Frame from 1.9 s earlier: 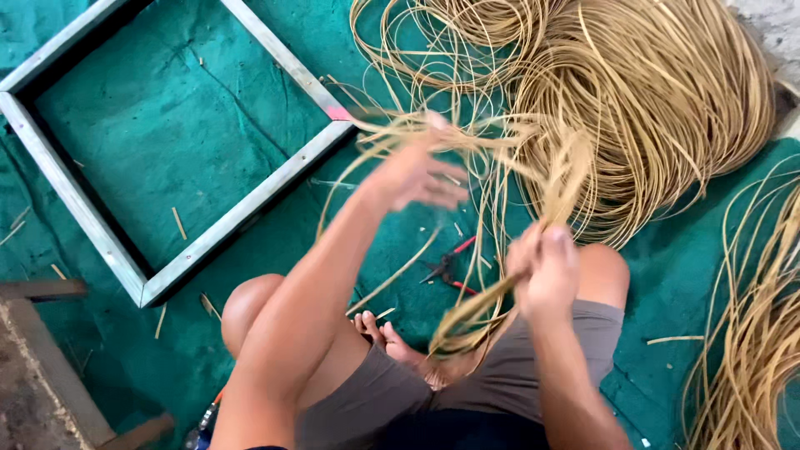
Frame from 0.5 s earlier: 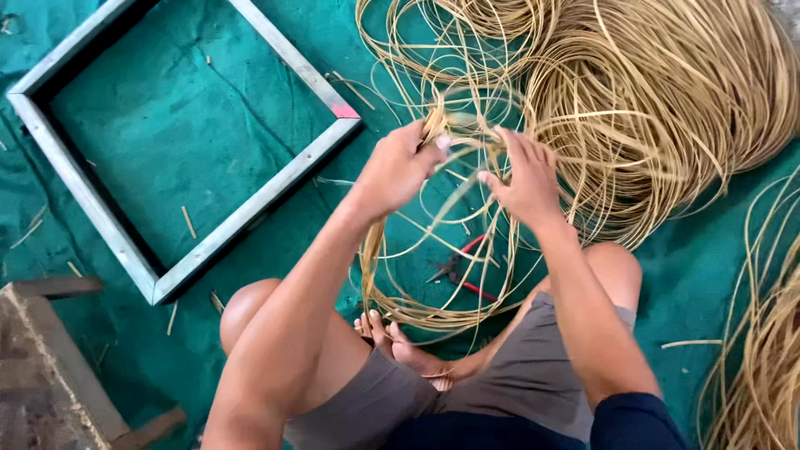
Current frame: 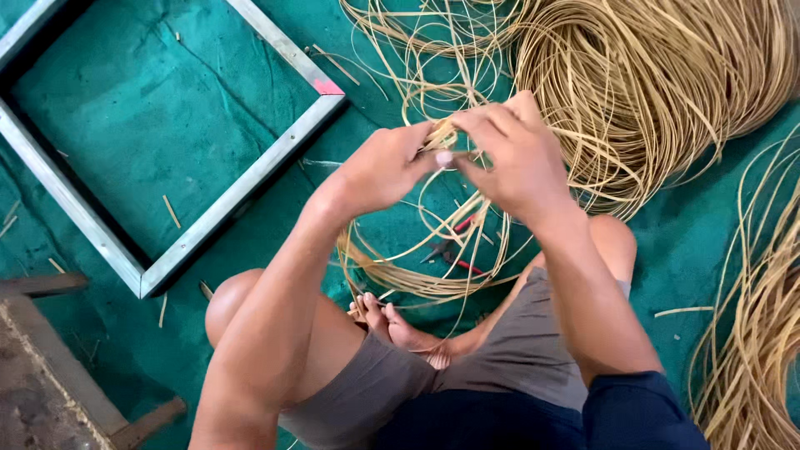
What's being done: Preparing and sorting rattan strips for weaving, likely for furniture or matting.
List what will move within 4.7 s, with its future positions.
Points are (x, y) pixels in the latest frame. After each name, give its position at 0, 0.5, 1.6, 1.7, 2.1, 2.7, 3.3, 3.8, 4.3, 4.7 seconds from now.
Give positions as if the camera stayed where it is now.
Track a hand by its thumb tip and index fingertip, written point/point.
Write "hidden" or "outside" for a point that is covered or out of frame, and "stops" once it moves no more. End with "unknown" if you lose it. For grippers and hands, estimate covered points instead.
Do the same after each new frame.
bundle of tan rattan strips: (431, 175) (436, 151) (404, 150) (412, 149) (433, 150) (446, 153) (379, 154) (397, 145) (432, 174) (435, 167)
red-handled cutters: (452, 250) (452, 250) (474, 210) (481, 194) (450, 218) (462, 201) (435, 251) stops
left hand: (447, 156)/(436, 152) (478, 120)/(468, 119) (430, 126)/(430, 123) (426, 131)/(431, 119) (437, 146)/(438, 138) (444, 151)/(446, 149) (382, 74)/(388, 82) (382, 68)/(385, 66) (449, 145)/(433, 165) (452, 153)/(438, 161)
right hand: (450, 155)/(448, 116) (469, 97)/(478, 70) (471, 216)/(472, 212) (481, 211)/(473, 193) (458, 216)/(435, 190) (469, 177)/(443, 177) (436, 215)/(434, 201) (443, 179)/(437, 165) (477, 188)/(469, 196) (458, 230)/(460, 213)

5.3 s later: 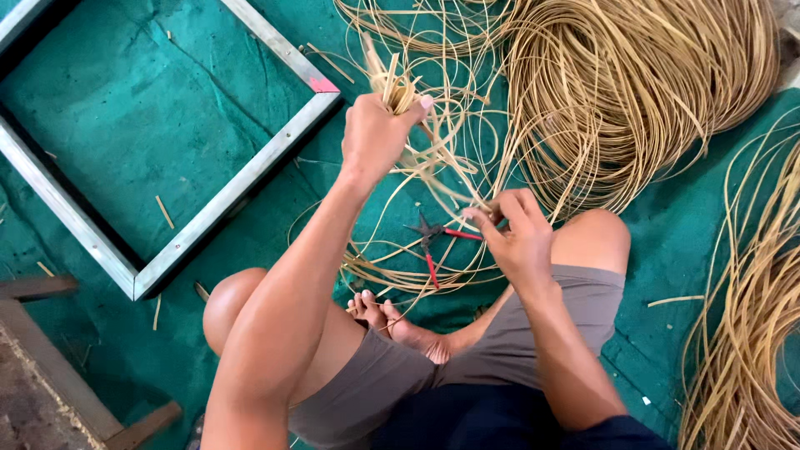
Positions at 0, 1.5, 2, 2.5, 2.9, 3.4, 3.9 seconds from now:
bundle of tan rattan strips: (412, 156) (317, 190) (384, 163) (430, 143) (437, 165) (438, 161) (519, 118)
left hand: (427, 112)/(410, 132) (332, 70)/(332, 76) (407, 102)/(423, 104) (450, 134)/(452, 154) (480, 144)/(473, 172) (473, 149)/(456, 170) (475, 129)/(485, 165)
right hand: (466, 212)/(485, 208) (614, 167)/(610, 160) (508, 172)/(508, 160) (463, 144)/(469, 135) (491, 134)/(481, 97) (475, 148)/(480, 81) (573, 87)/(541, 102)

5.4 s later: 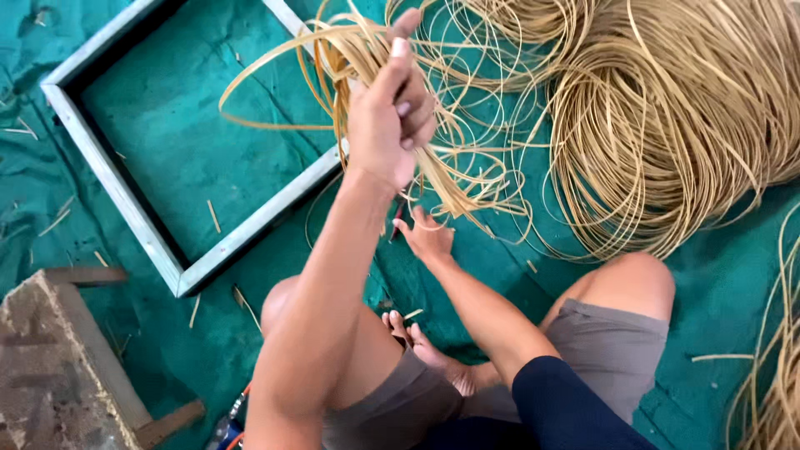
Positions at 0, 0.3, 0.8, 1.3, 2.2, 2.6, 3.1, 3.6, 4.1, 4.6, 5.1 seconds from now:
bundle of tan rattan strips: (375, 94) (386, 97) (397, 150) (372, 142) (434, 129) (451, 132) (421, 170) (424, 199) (479, 203) (487, 225) (463, 232)
red-handled cutters: (400, 219) (435, 242) (503, 285) (484, 256) (505, 312) stops
left hand: (402, 47)/(417, 15) (427, 57)/(437, 29) (386, 39)/(381, 81) (332, 37)/(342, 89) (469, 116)/(490, 89) (495, 120)/(509, 123) (406, 65)/(429, 97) (456, 92)/(450, 109) (517, 197)/(505, 217) (523, 223)/(507, 250) (499, 146)/(512, 152)
right hand: (396, 221)/(416, 215) (407, 225)/(413, 215) (482, 269)/(488, 270) (508, 259)/(498, 240) (476, 225)/(478, 206) (475, 222)/(473, 218) (482, 267)/(461, 233) (442, 303)/(442, 285) (534, 188)/(511, 166) (540, 199)/(501, 183) (482, 222)/(476, 219)

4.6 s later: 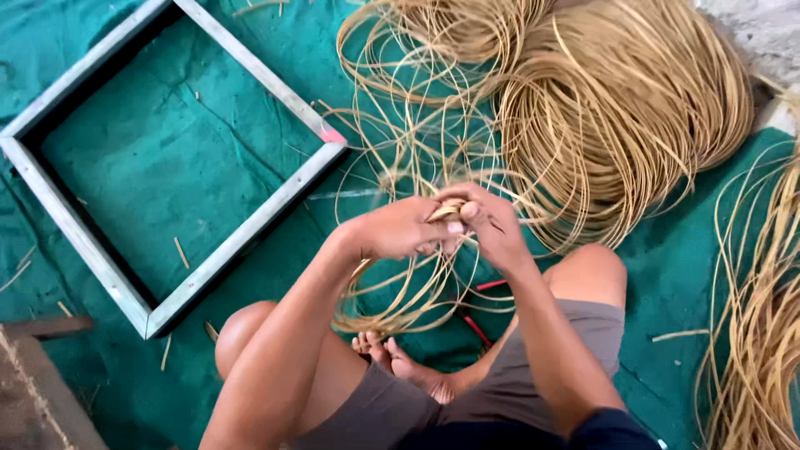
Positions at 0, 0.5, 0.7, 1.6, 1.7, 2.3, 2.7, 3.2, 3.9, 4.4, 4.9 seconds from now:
bundle of tan rattan strips: (431, 231) (413, 242) (350, 208) (411, 210) (456, 217) (445, 212) (402, 192) (390, 187) (342, 182) (400, 200) (349, 206)
left hand: (462, 226)/(453, 254) (430, 158)/(442, 162) (228, 90)/(243, 102) (415, 120)/(420, 118) (469, 165)/(444, 131) (382, 100)/(400, 115) (380, 107)/(401, 130) (393, 105)/(403, 116) (360, 131)/(365, 142) (385, 103)/(408, 126) (333, 66)/(326, 89)
right hand: (473, 202)/(441, 192) (434, 230)/(430, 229) (532, 206)/(535, 206) (414, 212)/(410, 212) (460, 185)/(455, 188) (564, 220)/(539, 233) (498, 236)/(507, 237) (414, 255)/(407, 268) (584, 164)/(580, 174) (481, 187)/(471, 173) (402, 305)/(413, 307)

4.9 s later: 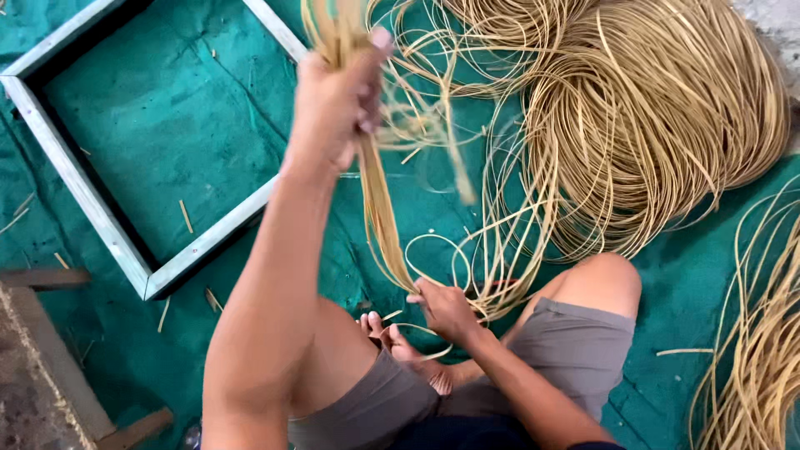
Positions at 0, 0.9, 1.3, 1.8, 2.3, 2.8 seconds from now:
bundle of tan rattan strips: (375, 188) (433, 180) (416, 181) (313, 167) (328, 178) (350, 155)
left hand: (387, 35)/(374, 60) (456, 130)/(447, 130) (452, 108)/(461, 126) (27, 52)/(64, 64) (282, 60)/(298, 62) (372, 65)/(382, 94)
right hand: (413, 293)/(423, 296) (475, 115)/(477, 108) (431, 170)/(443, 153) (604, 176)/(596, 167) (491, 107)/(507, 63) (462, 308)/(457, 291)

